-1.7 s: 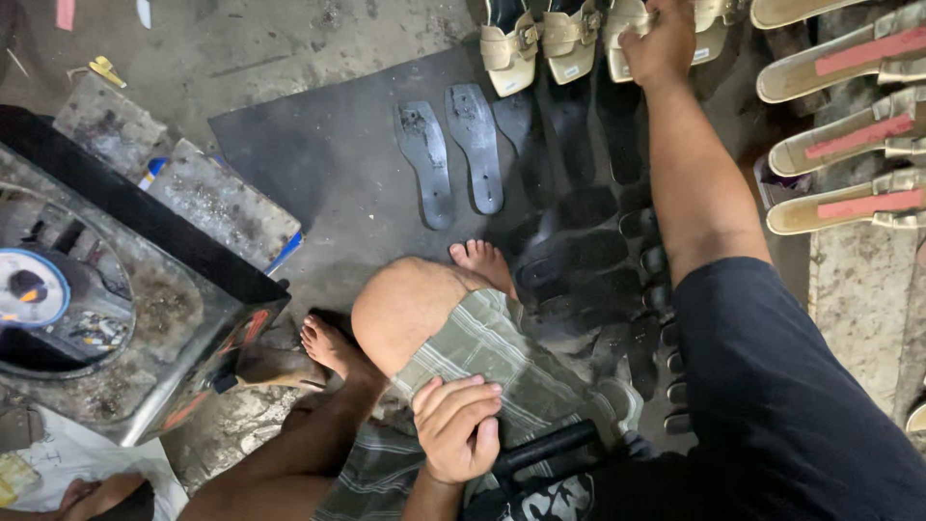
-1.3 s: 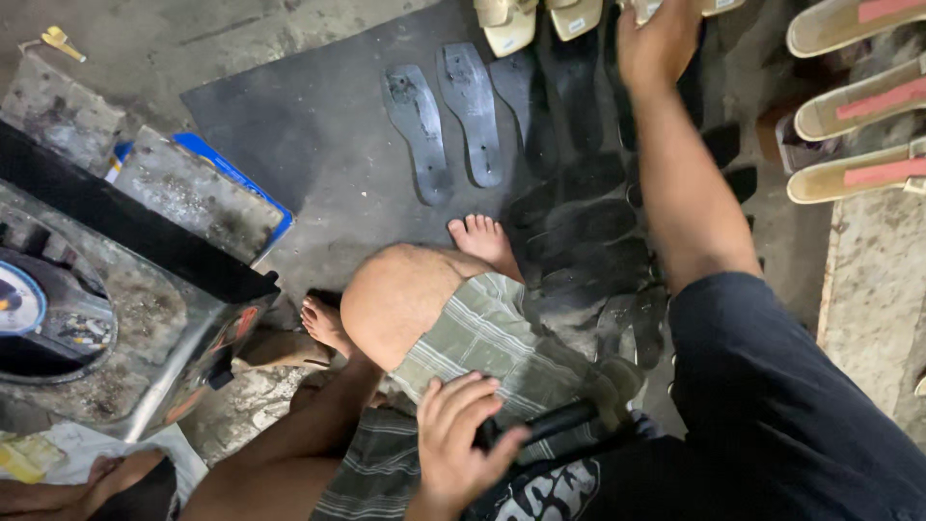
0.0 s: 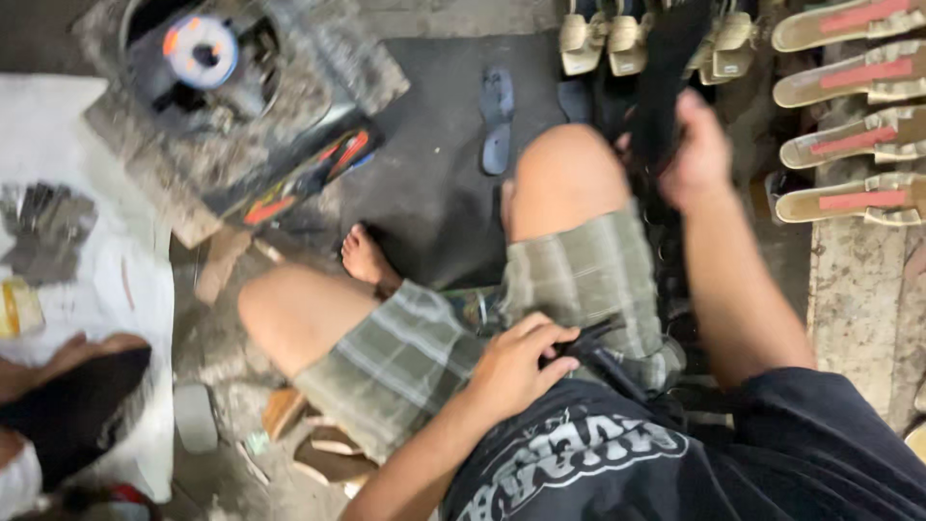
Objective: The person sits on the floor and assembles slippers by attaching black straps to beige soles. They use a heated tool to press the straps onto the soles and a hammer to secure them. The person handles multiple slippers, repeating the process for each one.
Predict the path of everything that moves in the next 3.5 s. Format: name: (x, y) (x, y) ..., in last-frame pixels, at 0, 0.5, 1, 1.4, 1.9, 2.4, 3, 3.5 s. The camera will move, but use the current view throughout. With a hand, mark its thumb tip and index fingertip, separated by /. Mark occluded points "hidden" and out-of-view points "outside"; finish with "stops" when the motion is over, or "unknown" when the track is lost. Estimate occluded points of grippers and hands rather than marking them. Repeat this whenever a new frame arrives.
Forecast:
black rubber outsole: (666, 80) (365, 100) (227, 111) (275, 111) (286, 140) (208, 145) (542, 305) (578, 297)
left hand: (574, 366)/(574, 336) (554, 398)/(556, 359) (214, 210)/(175, 199) (260, 202)/(210, 175) (295, 202)/(254, 179) (235, 205)/(182, 187) (459, 307)/(459, 297) (462, 306)/(456, 281)
right hand: (686, 100)/(647, 102) (384, 141)/(372, 67) (314, 124)/(276, 56) (350, 124)/(315, 52) (358, 135)/(299, 61) (362, 93)/outside (729, 203)/(724, 197) (801, 224)/(804, 220)

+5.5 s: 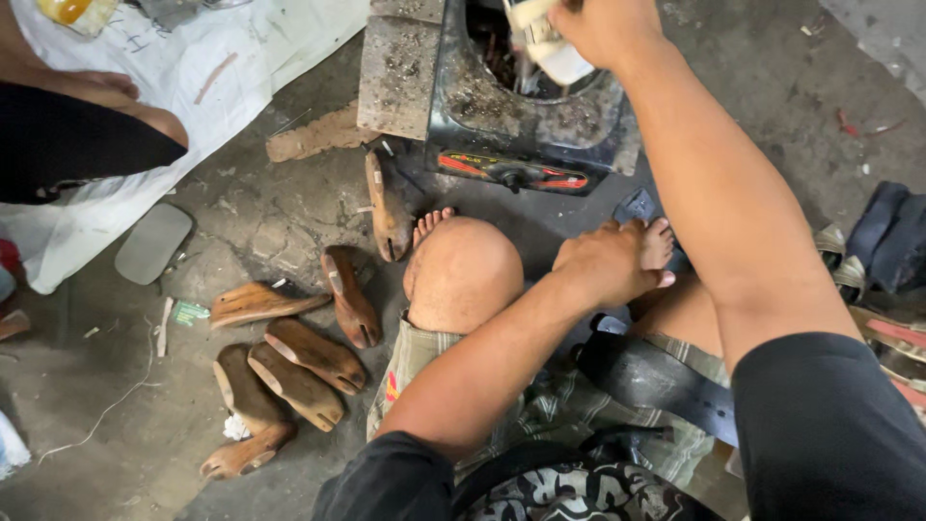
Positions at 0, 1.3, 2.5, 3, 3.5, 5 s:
black rubber outsole: (663, 382) (680, 384) (653, 465) (652, 463) (640, 464) (624, 351)
beige buckled slipper upper with insole: hidden (659, 334) (651, 376) (651, 373) (636, 371) (629, 330)
left hand: (669, 281)/(632, 231) (674, 294)/(680, 233) (666, 369)/(674, 329) (688, 413)/(686, 344) (671, 407)/(678, 346) (616, 386)/(609, 374)

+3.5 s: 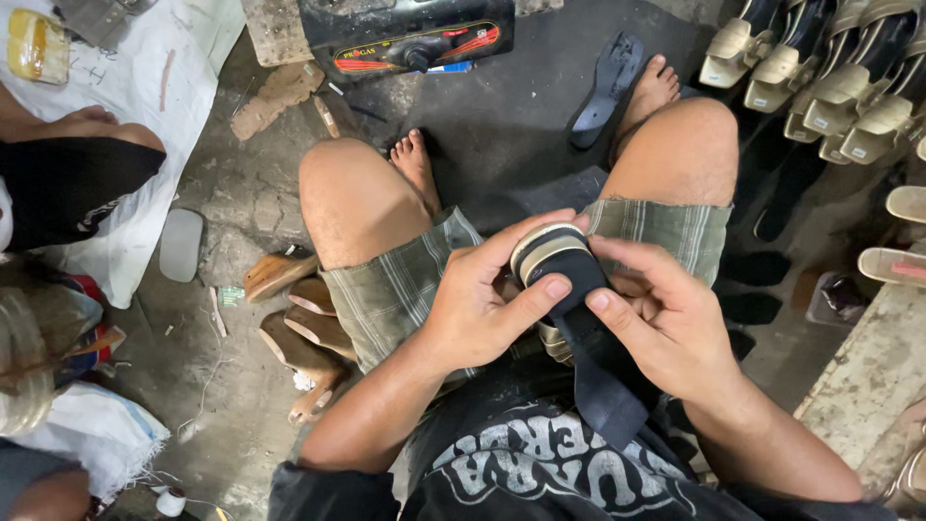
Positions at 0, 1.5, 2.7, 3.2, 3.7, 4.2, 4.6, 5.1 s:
black rubber outsole: (593, 347) (587, 236) (585, 279) (576, 274) (542, 259) hidden hidden hidden
beige buckled slipper upper with insole: (544, 253) (560, 212) (590, 218) (565, 309) (579, 261) (570, 168) (545, 144) (602, 225)
left hand: (562, 280)/(565, 212) (569, 274)/(570, 265) (581, 215)/(562, 214) (591, 191)/(554, 221) (492, 130)/(545, 127) (556, 195)/(549, 173) (556, 179)/(539, 146) (565, 231)/(568, 195)
right hand: (601, 301)/(600, 248) (628, 184)/(639, 167) (623, 221)/(628, 207) (597, 177)/(600, 188) (578, 241)/(529, 241) (591, 197)/(589, 181) (601, 183)/(597, 164) (651, 202)/(672, 198)

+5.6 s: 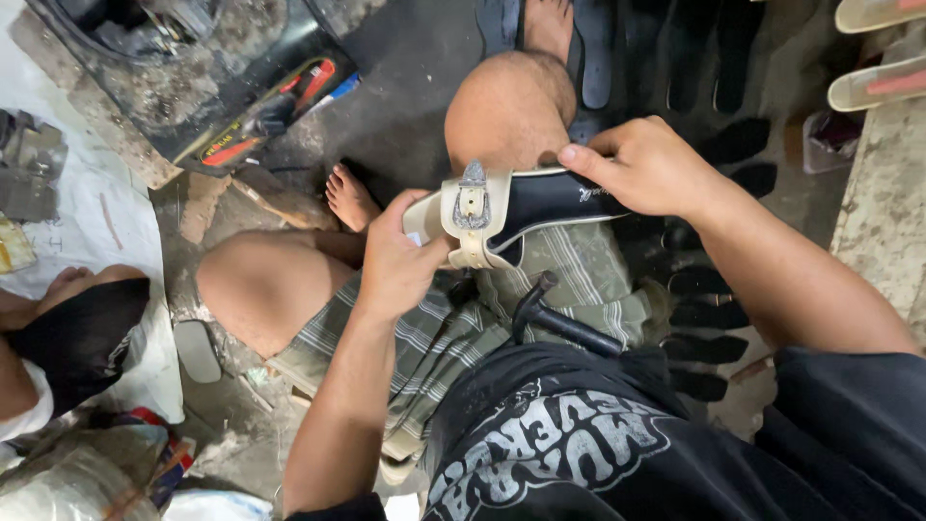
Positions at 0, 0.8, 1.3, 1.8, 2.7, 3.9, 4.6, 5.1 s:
black rubber outsole: hidden hidden hidden hidden (427, 331) (434, 319) (427, 320) (422, 299)
beige buckled slipper upper with insole: (518, 205) (336, 88) outside (236, 59) (408, 326) (414, 323) (409, 320) (409, 304)
black-handled hammer: (564, 326) (564, 326) (564, 326) (564, 326) (630, 261) (524, 292) (502, 260) (518, 280)
left hand: (456, 238)/(446, 205) (181, 153)/(203, 129) (245, 112)/(225, 109) (183, 92)/(122, 93) (430, 340)/(344, 265) (436, 346)/(386, 271) (416, 327)/(367, 252) (429, 329)/(368, 245)
right hand: (564, 159)/(580, 163) (477, 106)/(457, 114) (216, 12)/(216, 26) (344, 104)/(341, 94) (587, 271)/(573, 219) (476, 329)/(464, 316) (455, 298)/(445, 285) (467, 317)/(459, 304)

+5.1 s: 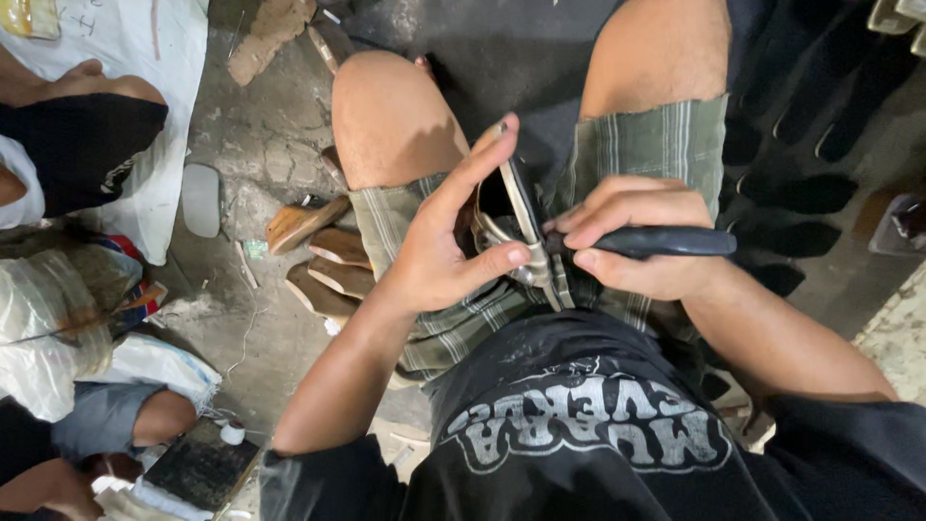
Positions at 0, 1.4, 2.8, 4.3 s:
beige buckled slipper upper with insole: (521, 224) (568, 245) (521, 287) (523, 250)
black-handled hammer: (644, 242) (799, 261) (656, 326) (673, 328)
left hand: (531, 258)/(506, 146) (587, 299)/(572, 163) (541, 334)/(552, 299) (555, 298)/(563, 249)
right hand: (574, 261)/(575, 244) (677, 313)/(678, 296) (582, 336)/(579, 329) (586, 343)/(586, 288)

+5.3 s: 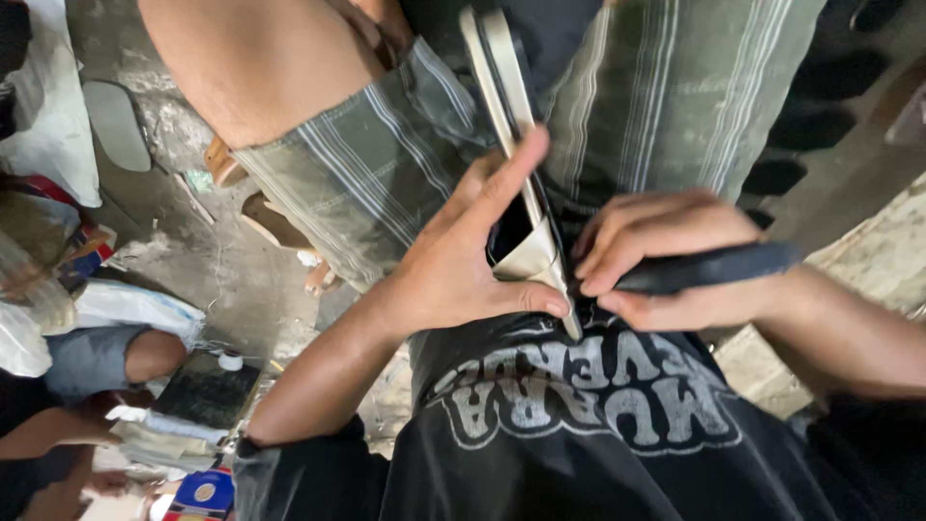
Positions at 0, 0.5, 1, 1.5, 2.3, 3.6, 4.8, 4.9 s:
black rubber outsole: (532, 166) (533, 210) (514, 223) (517, 230) (514, 238) hidden hidden hidden
beige buckled slipper upper with insole: (524, 188) (510, 210) (490, 223) (493, 231) (491, 236) (561, 291) (525, 221) (521, 224)
black-handled hammer: (687, 271) (671, 307) (661, 271) (638, 238) (611, 226) (803, 263) (690, 324) (684, 320)
left hand: (554, 324)/(527, 138) (518, 297)/(487, 156) (508, 290)/(451, 139) (509, 285)/(444, 129) (483, 229)/(439, 99) (570, 276)/(572, 221) (568, 334)/(582, 285) (568, 335)/(585, 286)
right hand: (603, 316)/(599, 300) (601, 317)/(604, 299) (583, 306)/(579, 293) (565, 286)/(550, 270) (525, 238)/(525, 218) (635, 309)/(631, 285) (617, 343)/(617, 331) (615, 340)/(615, 327)

